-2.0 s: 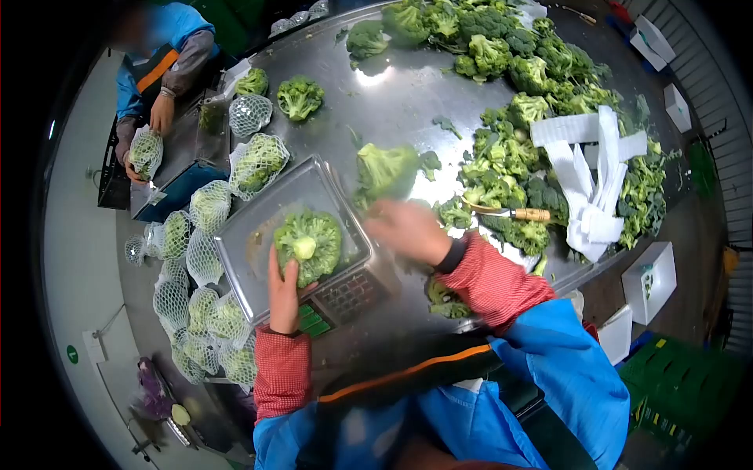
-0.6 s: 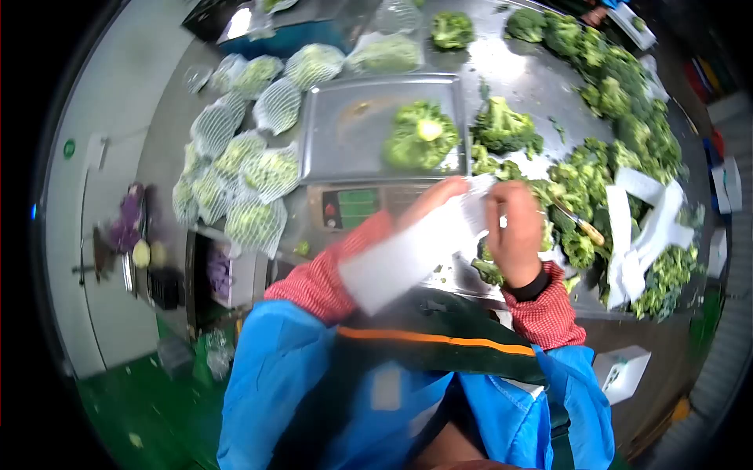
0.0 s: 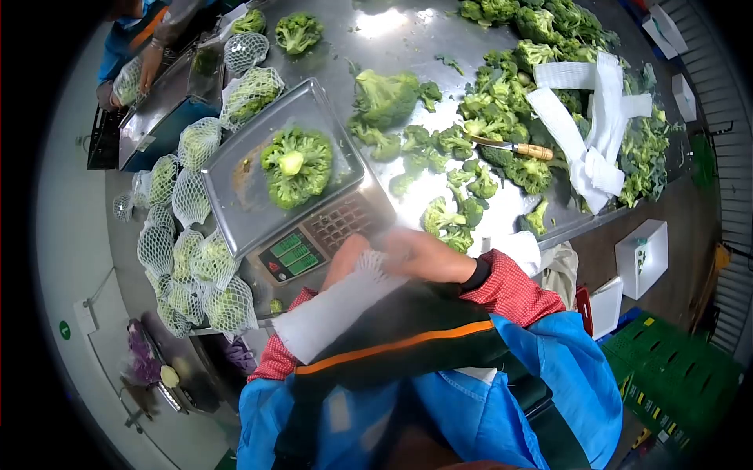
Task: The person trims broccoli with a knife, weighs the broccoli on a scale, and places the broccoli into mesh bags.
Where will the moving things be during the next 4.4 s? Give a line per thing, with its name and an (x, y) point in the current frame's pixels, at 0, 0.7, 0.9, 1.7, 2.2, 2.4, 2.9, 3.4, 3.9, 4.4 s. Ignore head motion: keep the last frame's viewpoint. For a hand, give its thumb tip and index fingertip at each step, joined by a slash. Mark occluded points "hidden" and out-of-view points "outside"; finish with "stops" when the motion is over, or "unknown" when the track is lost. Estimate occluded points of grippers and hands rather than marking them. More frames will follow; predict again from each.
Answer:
round broccoli head: (296, 166) (296, 166) (296, 166) (299, 168) (278, 176) (275, 176) (284, 170) (284, 170) (307, 185) (339, 266)
white foam mesh sleeve: (335, 305) (340, 306) (350, 303) (326, 318) (325, 305) (321, 300) (315, 294) (327, 204) (317, 171) (347, 264)
small broccoli floret: (482, 183) (485, 172) (463, 166) (275, 218) hidden hidden hidden hidden hidden hidden
left hand: (371, 252)/(370, 254) (379, 249)/(383, 254) (392, 241)/(400, 232) (307, 239)/(291, 213) (278, 238)/(271, 220) (275, 233)/(268, 215) (304, 246)/(310, 231) (288, 253)/(286, 237) (247, 166)/(281, 158) (290, 251)/(306, 236)
right hand: (390, 267)/(383, 246) (496, 163)/(505, 172) (481, 155)/(486, 168) (309, 198)/(306, 186) (264, 176)/(252, 164) (263, 177)/(251, 159) (329, 219)/(315, 211) (339, 166)/(326, 155) (343, 119)/(332, 144) (375, 205)/(353, 219)

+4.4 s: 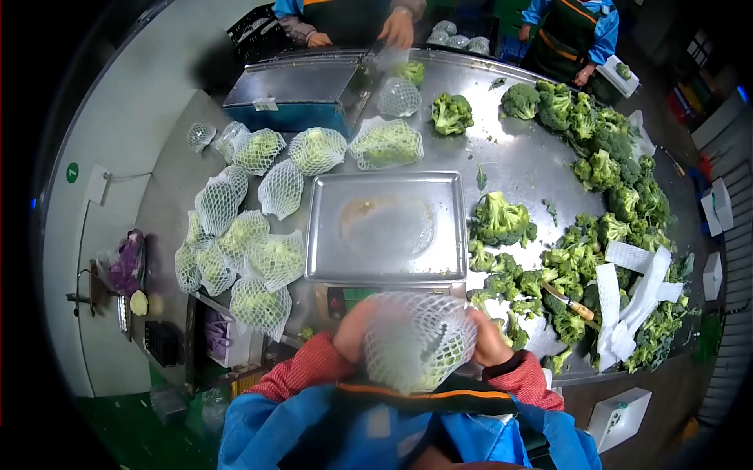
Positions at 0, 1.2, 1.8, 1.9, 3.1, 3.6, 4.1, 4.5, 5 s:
round broccoli head: (418, 341) (423, 227) (397, 106) (404, 107) (425, 111) stops
white foam mesh sleeve: (419, 341) (423, 233) (401, 107) (408, 107) (425, 111) stops
green broccoli head: hidden (628, 199) (628, 199) (631, 198) (619, 203) (614, 199) (598, 179) (443, 207) (419, 228)
left hand: (393, 312)/(409, 306) (403, 223)/(407, 206) (394, 111)/(375, 96) (402, 109)/(379, 93) (447, 305)/(451, 293) (465, 293)/(466, 285) (469, 300)/(472, 293) (467, 315)/(473, 306) (455, 326)/(459, 316)
right hand: (469, 309)/(445, 310) (437, 268)/(463, 228) (609, 208)/(624, 199) (617, 205)/(633, 195) (610, 209)/(615, 202) (616, 209)/(620, 204) (604, 196)/(614, 189) (467, 248)/(479, 238) (489, 258)/(497, 241)

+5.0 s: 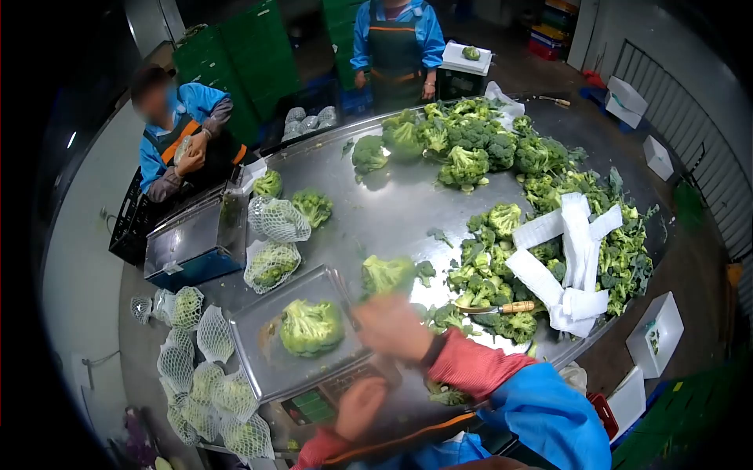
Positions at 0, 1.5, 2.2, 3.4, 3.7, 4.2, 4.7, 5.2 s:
green broccoli head: (311, 327) (311, 327) (311, 327) (320, 342) (342, 412) (357, 436) (336, 399) (316, 365)
white foam mesh sleeve: hidden (370, 408) (343, 436) (323, 332) (346, 405) (360, 431) (339, 397) (319, 367)
left hand: (382, 393)/(383, 383) (362, 358)/(378, 353) (337, 398)/(356, 402) (272, 317)/(293, 326) (289, 379)/(317, 379) (300, 409)/(325, 408) (308, 406)/(306, 369) (293, 376)/(301, 349)
right hand: (365, 330)/(361, 314) (373, 357)/(375, 354) (362, 443)/(344, 432) (356, 306)/(358, 314) (381, 364)/(370, 377) (353, 417)/(337, 416) (341, 370)/(309, 375) (347, 353)/(325, 365)

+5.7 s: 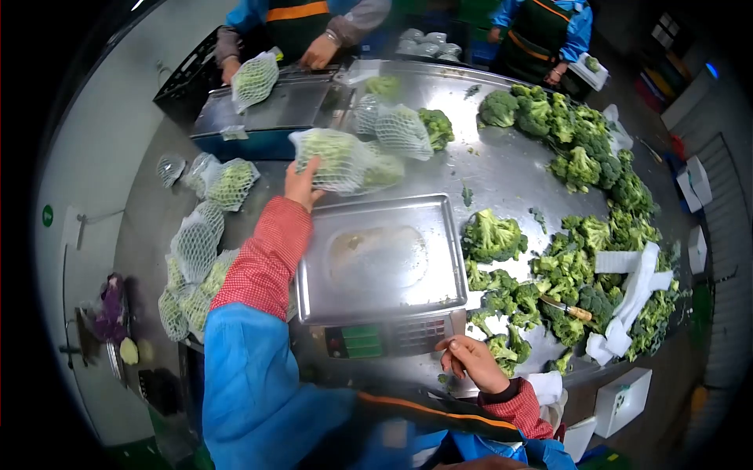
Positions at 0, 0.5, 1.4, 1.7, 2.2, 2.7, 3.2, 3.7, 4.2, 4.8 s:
green broccoli head: (329, 159) (301, 169) (292, 183) stops
white foam mesh sleeve: (329, 159) (301, 169) (292, 183) stops
large broccoli head: (575, 168) (575, 168) (579, 167) (572, 175) (479, 270) (436, 287) (464, 292) (443, 281) (507, 298) (526, 303)
wooden-handled knife: (566, 308) (566, 308) (566, 308) (566, 308) (566, 308) (566, 308) (566, 308) (566, 308) (562, 305) (550, 306)
left hand: (316, 158)/(311, 155) (283, 168)/(270, 164) (496, 304)/(498, 301) (487, 314)/(488, 311) (469, 280)/(462, 252) (423, 289)/(448, 280) (463, 305)/(444, 262) (450, 298)/(426, 263) (509, 315)/(493, 276) (522, 312)/(516, 280)
right hand: (453, 341)/(440, 348) (493, 316)/(488, 325) (579, 171)/(602, 167) (583, 182)/(583, 183) (526, 279)/(503, 259) (504, 321)/(501, 308) (497, 314)/(504, 288) (534, 340)/(542, 339) (573, 312)/(575, 306) (551, 325)/(547, 319)

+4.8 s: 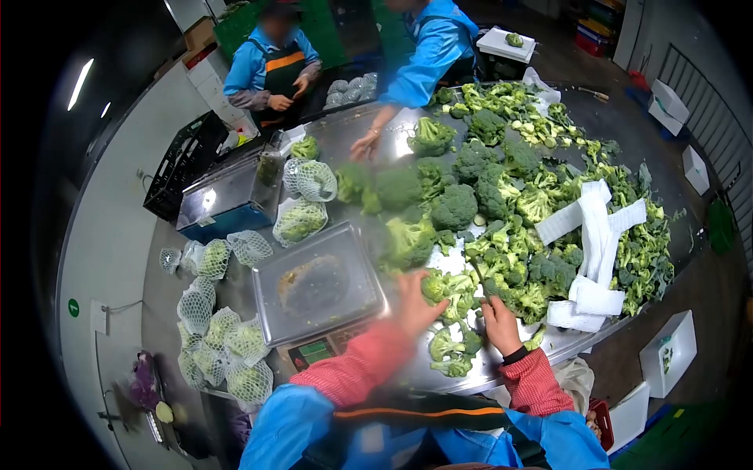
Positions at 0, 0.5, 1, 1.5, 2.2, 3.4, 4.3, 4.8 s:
large broccoli head: (449, 291) (459, 293) (458, 290) (460, 301) (446, 296) (445, 300) (452, 304) (431, 290)
wooden-handled knife: (484, 288) (479, 318) hidden hidden (489, 305) (482, 280) (479, 317) (491, 311)
left hand: (444, 301)/(424, 272) (455, 302)/(436, 272) (455, 303)/(439, 275) (457, 316)/(444, 287) (439, 296)/(429, 282) (438, 306)/(427, 268) (452, 330)/(440, 277) (420, 273)/(429, 257)
right hand: (486, 306)/(484, 302) (482, 314)/(488, 316) (483, 303)/(485, 304) (479, 309)/(481, 307) (489, 316)/(489, 319) (468, 311)/(474, 293) (482, 303)/(462, 313) (501, 318)/(503, 315)

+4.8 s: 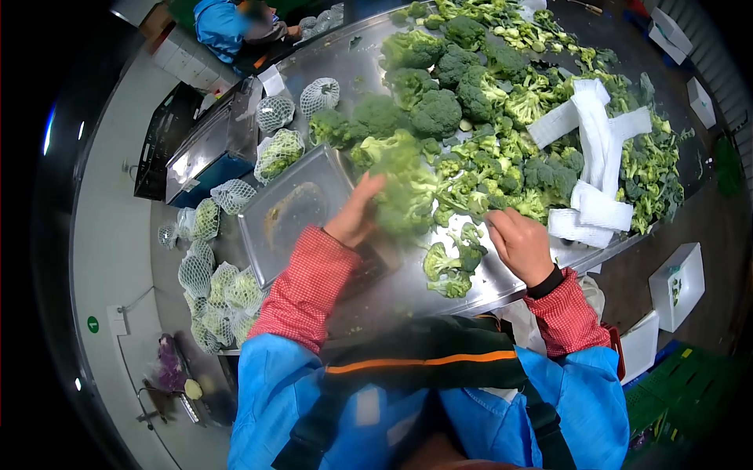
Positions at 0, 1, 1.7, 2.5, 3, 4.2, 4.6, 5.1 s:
large broccoli head: (406, 197) (418, 200) (412, 197) (430, 184) (434, 193) (400, 222) (420, 240) (422, 223)
wooden-handled knife: (480, 219) hidden (466, 213) (495, 200) (463, 209) (414, 215) (487, 204) hidden
left hand: (387, 179)/(401, 163) (385, 158)/(429, 181) (415, 200)/(402, 160) (422, 208)/(396, 151) (429, 216)/(410, 157) (403, 231)/(391, 208) (405, 242)/(404, 226) (415, 231)/(411, 210)
right hand: (492, 226)/(494, 222) (470, 223)/(477, 188) (491, 223)/(496, 223) (495, 206)/(494, 210) (490, 220)/(493, 220) (440, 218)/(444, 216) (495, 214)/(499, 214) (555, 189)/(560, 161)

